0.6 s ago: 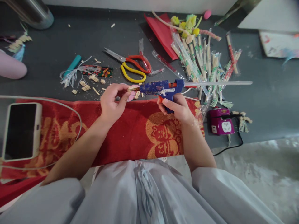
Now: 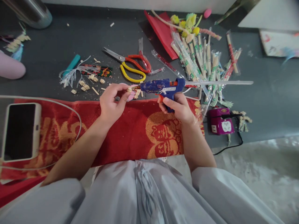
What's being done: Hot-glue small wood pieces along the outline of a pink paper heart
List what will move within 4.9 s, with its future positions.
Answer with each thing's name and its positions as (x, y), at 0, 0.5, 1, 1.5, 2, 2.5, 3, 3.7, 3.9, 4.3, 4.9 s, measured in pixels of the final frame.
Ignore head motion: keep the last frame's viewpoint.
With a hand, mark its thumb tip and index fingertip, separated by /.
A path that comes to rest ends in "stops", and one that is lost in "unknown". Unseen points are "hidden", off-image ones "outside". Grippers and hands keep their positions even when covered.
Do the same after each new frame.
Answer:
blue hot glue gun: (164, 87) (164, 87) (164, 88) (164, 88) (164, 88) (165, 88) (172, 88) (167, 95) (167, 96) (166, 99) (165, 103)
small wood piece: (129, 89) (129, 89) (129, 89) (129, 90) (129, 89) (129, 90) (131, 91) (135, 102) stops
left hand: (130, 92)/(128, 90) (130, 92)/(128, 90) (130, 92)/(128, 90) (130, 92)/(128, 90) (129, 92)/(128, 90) (129, 92)/(128, 90) (131, 94)/(128, 92) (134, 103)/(132, 105) (134, 103)/(132, 104) (134, 102)/(132, 100) (136, 101)/(132, 101)
right hand: (163, 98)/(160, 105) (161, 98)/(160, 105) (162, 99)/(160, 106) (162, 100)/(160, 106) (161, 100)/(164, 110) (162, 100)/(162, 107) (166, 100)/(166, 94) (176, 105)/(174, 91) (172, 101)/(168, 90) (141, 94)/(136, 94) (141, 95)/(136, 97)

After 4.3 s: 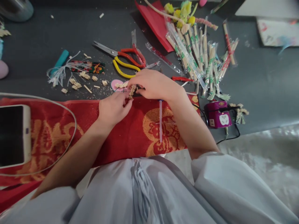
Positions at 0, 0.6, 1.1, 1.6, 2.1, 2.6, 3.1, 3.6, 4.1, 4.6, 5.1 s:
left hand: (130, 100)/(128, 98) (131, 99)/(128, 99) (132, 99)/(128, 99) (132, 98)/(128, 99) (132, 99)/(128, 99) (131, 99)/(128, 97) (130, 99)/(128, 97) (129, 99)/(128, 97) (129, 98)/(128, 98) (131, 99)/(127, 98) (118, 97)/(124, 92)
right hand: (136, 90)/(131, 91) (137, 91)/(131, 94) (135, 90)/(132, 94) (137, 89)/(133, 94) (132, 90)/(132, 94) (137, 88)/(132, 93) (142, 88)/(134, 91) (137, 91)/(133, 95) (136, 91)/(132, 95) (147, 83)/(140, 86) (154, 84)/(160, 89)

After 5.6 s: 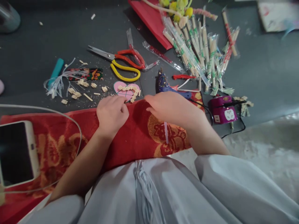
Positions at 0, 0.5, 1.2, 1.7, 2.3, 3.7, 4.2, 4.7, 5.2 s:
left hand: (120, 104)/(127, 103) (121, 105)/(127, 104) (125, 107)/(133, 103) (126, 107)/(134, 108) (126, 106)/(134, 107) (118, 106)/(124, 107) stops
right hand: (151, 105)/(150, 105) (147, 103)/(148, 107) (146, 105)/(146, 108) (148, 108)/(149, 112) (145, 106)/(143, 105) stops

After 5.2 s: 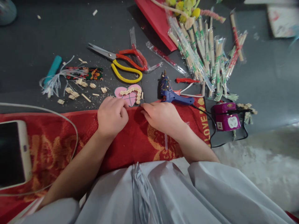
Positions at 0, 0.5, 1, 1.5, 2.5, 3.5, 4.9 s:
left hand: (119, 108)/(126, 111) (119, 108)/(125, 111) (119, 108)/(125, 111) (119, 108)/(125, 111) (119, 107)/(125, 110) (121, 107)/(127, 109) (136, 104)/(134, 107)
right hand: (145, 110)/(144, 110) (145, 110)/(144, 110) (146, 110)/(144, 109) (146, 111)/(144, 109) (146, 110)/(144, 110) (146, 111)/(145, 111) (144, 95)/(138, 100)

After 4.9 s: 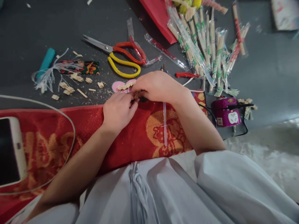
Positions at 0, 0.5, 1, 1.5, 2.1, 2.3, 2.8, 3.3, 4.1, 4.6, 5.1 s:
right hand: (142, 90)/(136, 96) (142, 91)/(133, 94) (148, 83)/(140, 84) (150, 83)/(142, 83) (147, 86)/(139, 87) (151, 83)/(145, 87) (161, 78)/(152, 85) (145, 90)/(138, 93) stops

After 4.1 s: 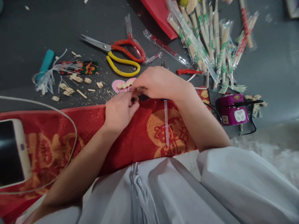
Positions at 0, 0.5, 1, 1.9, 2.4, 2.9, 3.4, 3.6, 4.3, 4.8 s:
left hand: (133, 101)/(132, 105) (132, 101)/(131, 105) (132, 100)/(130, 104) (133, 99)/(131, 100) (133, 98)/(133, 96) (135, 99)/(133, 101) (135, 98)/(133, 100) (134, 99)/(133, 100) (135, 99)/(133, 103) (135, 98)/(133, 103)
right hand: (142, 88)/(138, 95) (143, 88)/(137, 93) (144, 88)/(138, 93) (142, 87)/(137, 90) (143, 84)/(138, 89) (144, 82)/(142, 82) (144, 83)/(143, 86) (144, 83)/(144, 87) stops

